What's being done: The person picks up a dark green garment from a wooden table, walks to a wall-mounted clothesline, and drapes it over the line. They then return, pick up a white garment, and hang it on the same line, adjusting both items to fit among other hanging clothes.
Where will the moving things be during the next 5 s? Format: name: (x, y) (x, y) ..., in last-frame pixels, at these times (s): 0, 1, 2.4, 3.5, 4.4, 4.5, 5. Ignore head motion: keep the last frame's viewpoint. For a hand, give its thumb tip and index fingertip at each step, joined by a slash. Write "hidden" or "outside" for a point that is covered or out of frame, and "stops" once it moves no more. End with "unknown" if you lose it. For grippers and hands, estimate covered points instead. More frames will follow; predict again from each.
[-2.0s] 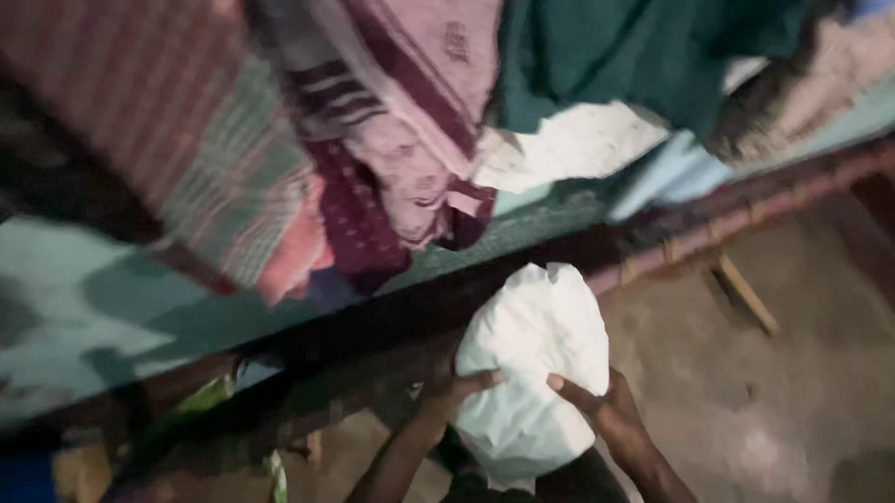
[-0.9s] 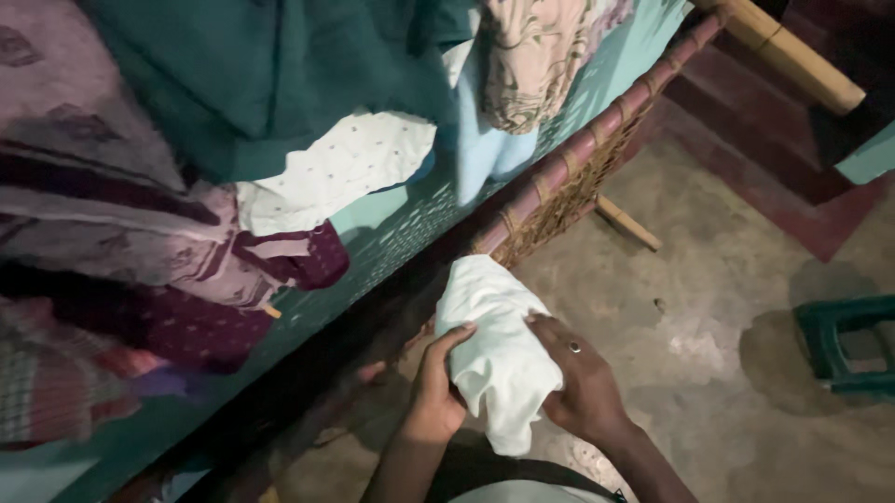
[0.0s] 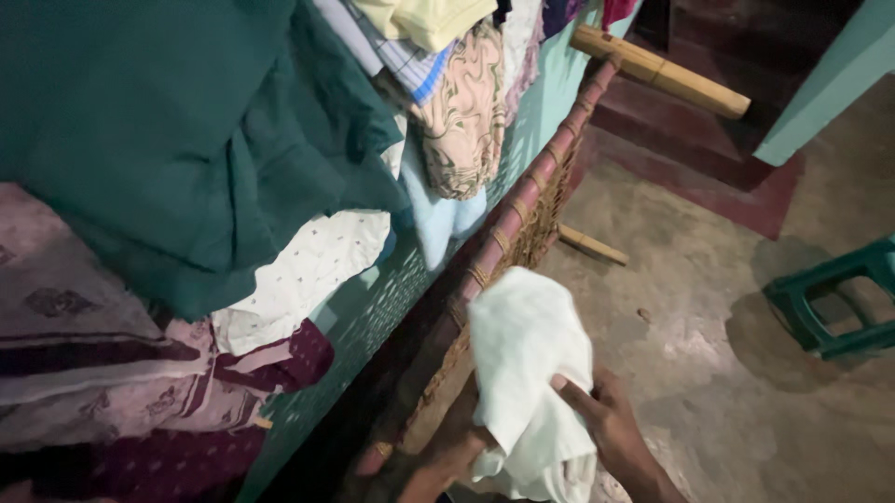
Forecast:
white garment: (534, 380) (500, 330) outside hidden outside outside outside
left hand: (506, 421)/(492, 370) (433, 350)/(441, 335) outside unknown
right hand: (560, 382)/(553, 359) (569, 327)/(555, 317) outside unknown

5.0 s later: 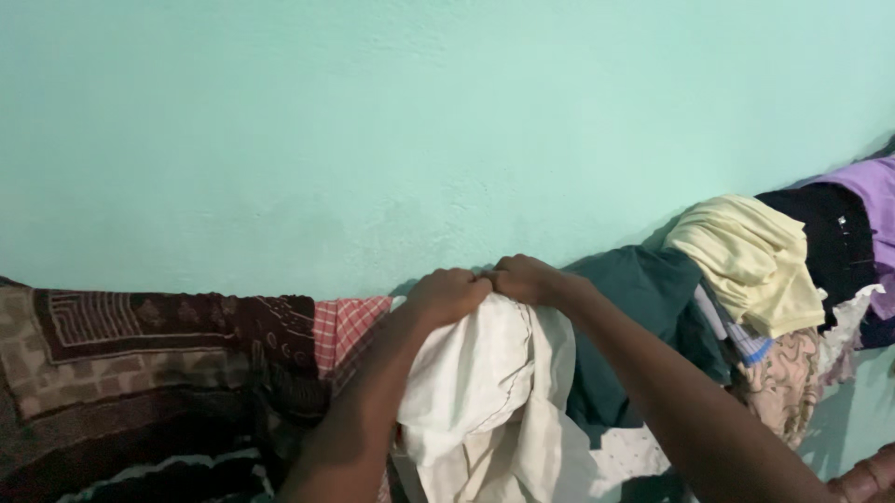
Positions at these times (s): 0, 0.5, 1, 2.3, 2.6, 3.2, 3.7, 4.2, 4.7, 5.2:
left hand: (484, 283)/(474, 291) (482, 290)/(465, 278) (479, 302)/(460, 267) (466, 315)/(444, 290) (466, 314)/(450, 279) (472, 308)/(450, 273) (431, 319)/(422, 304) (413, 304)/(403, 314) (432, 371)/(420, 355) (404, 314)/(391, 322)
right hand: (493, 282)/(491, 282) (498, 275)/(496, 268) (495, 293)/(499, 262) (519, 275)/(523, 260) (524, 263)/(545, 269) (548, 249)/(565, 253) (546, 262)/(562, 268) stops

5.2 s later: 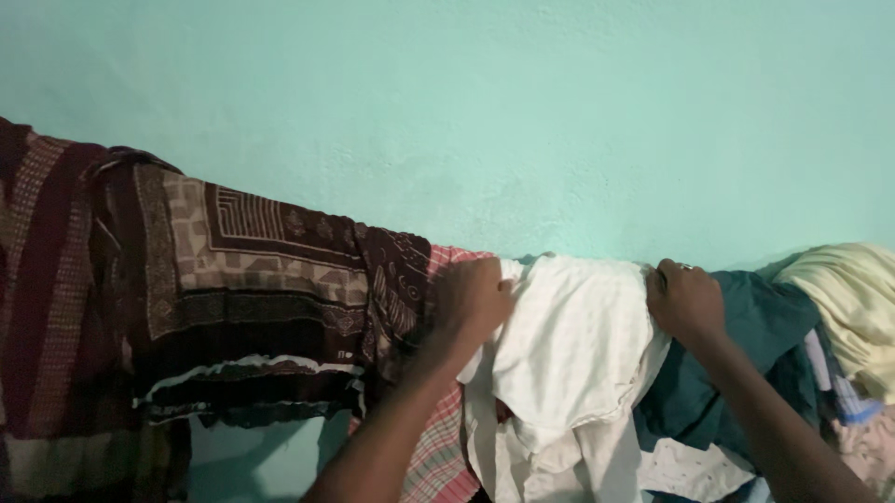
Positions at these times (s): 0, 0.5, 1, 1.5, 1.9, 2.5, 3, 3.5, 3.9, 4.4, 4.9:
white garment: (566, 374) (568, 378) (562, 371) (573, 383) (578, 375) (602, 375) (584, 371) (582, 365) (593, 352) (592, 365) (589, 365)
left hand: (507, 287)/(492, 293) (540, 313)/(511, 320) (533, 344)/(512, 336) (551, 343)/(546, 331) (545, 340)/(540, 329) (553, 368)/(549, 358) (532, 345)/(515, 322) (573, 275)/(542, 252) (578, 285)/(544, 241) (573, 288)/(545, 248) (565, 289)/(544, 258)
right hand: (651, 273)/(663, 281) (651, 275)/(662, 284) (654, 310)/(673, 298) (636, 348)/(624, 351) (665, 351)/(637, 342) (727, 351)/(723, 349) (691, 339)/(709, 320) (644, 253)/(682, 247) (642, 238)/(653, 230) (569, 265)/(577, 276) (625, 258)/(633, 281)

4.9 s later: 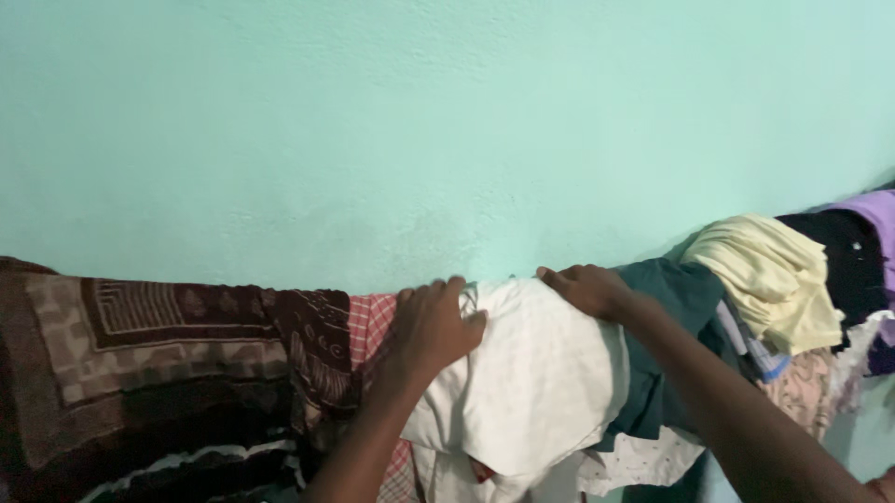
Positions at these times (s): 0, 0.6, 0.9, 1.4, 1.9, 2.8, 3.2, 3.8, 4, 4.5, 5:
white garment: (524, 384) (524, 387) (521, 386) (519, 386) (522, 381) (541, 361) (547, 351) (544, 358) (543, 361) (541, 368) (540, 369)
pale yellow garment: (766, 279) (766, 279) (766, 279) (766, 279) (766, 279) (760, 276) (757, 278) (759, 280) (752, 277) (742, 260) (742, 260)
left hand: (484, 316)/(461, 287) (510, 339)/(488, 305) (512, 343)/(494, 293) (513, 324)/(490, 267) (506, 333)/(489, 287) (514, 332)/(493, 282) stops
right hand: (539, 271)/(555, 290) (552, 275)/(557, 276) (521, 337)/(520, 275) (548, 325)/(545, 266) (683, 274)/(703, 281) (761, 238)/(800, 227) (788, 230)/(800, 230) (762, 235)/(777, 232) (740, 240)/(747, 233) (713, 261)/(717, 261) (697, 262)/(702, 256)

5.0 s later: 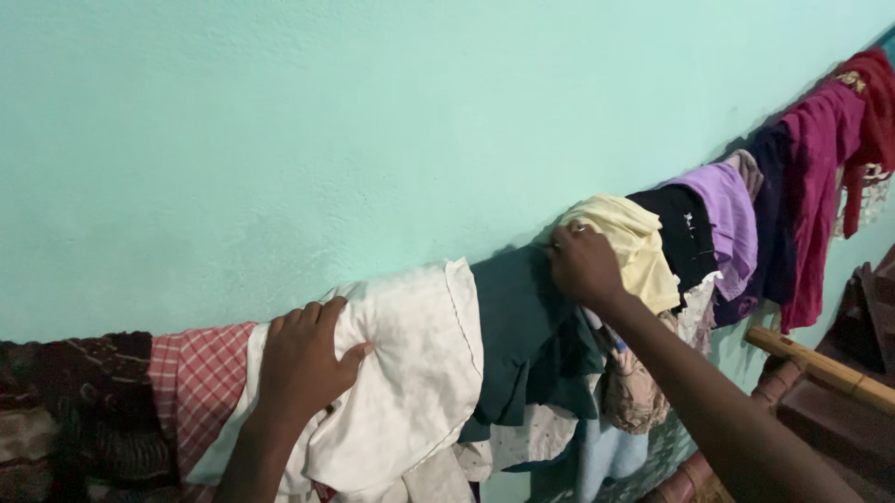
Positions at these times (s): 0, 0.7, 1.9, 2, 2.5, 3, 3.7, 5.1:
white garment: (389, 388) (392, 396) (345, 431) stops
red checked cloth: (200, 394) (200, 394) outside outside outside outside outside outside
brown patterned shawl: (84, 419) (84, 419) (84, 419) (84, 419) (84, 419) (15, 428) outside outside
left hand: (366, 350)/(342, 297) (367, 349)/(342, 302) (174, 390)/(165, 372) (167, 394)/(151, 370) (173, 434)/(177, 415) (89, 408)/(54, 396) (25, 363)/(22, 368) (122, 360)/(122, 380)
right hand: (551, 251)/(556, 245) (525, 267)/(538, 260) (374, 360)/(373, 333) (295, 405)/(275, 369) (254, 408)/(238, 386) (261, 397)/(261, 379) (280, 398)/(268, 382) (220, 351)/(234, 321)

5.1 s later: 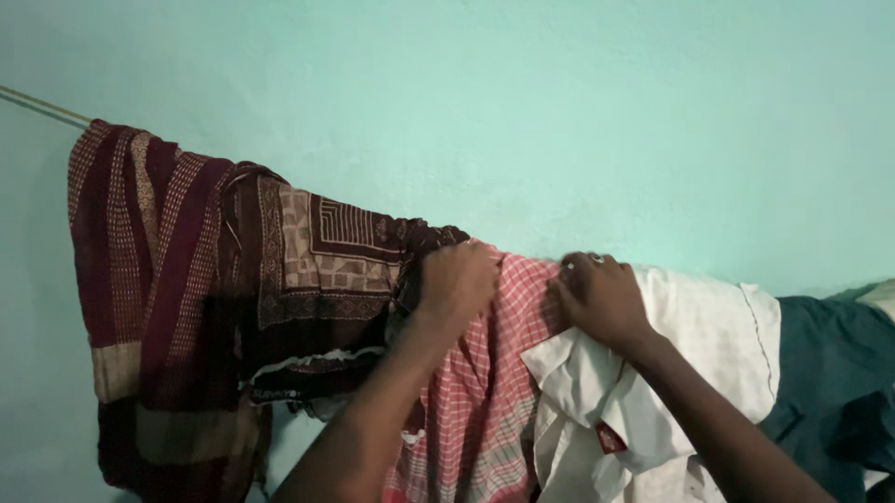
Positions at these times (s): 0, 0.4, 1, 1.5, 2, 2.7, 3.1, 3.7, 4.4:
red checked cloth: (482, 377) (484, 365) (519, 380) (519, 380) (519, 380) (519, 380) (519, 380) (519, 380) hidden
brown patterned shawl: (336, 300) (334, 293) (370, 299) (373, 307) (370, 309) (359, 304) (358, 300) hidden hidden
left hand: (478, 266)/(472, 281) (468, 241)/(443, 220) (555, 250)/(542, 250) (493, 268)/(479, 252) (517, 278)/(508, 271) (502, 270)/(483, 249) (568, 319)/(562, 278) outside unknown
right hand: (556, 283)/(566, 265) (571, 292)/(580, 279) (566, 296)/(579, 285) (567, 295)/(579, 286) (558, 306)/(557, 260) (585, 306)/(591, 268) (567, 418)/(570, 351) outside unknown

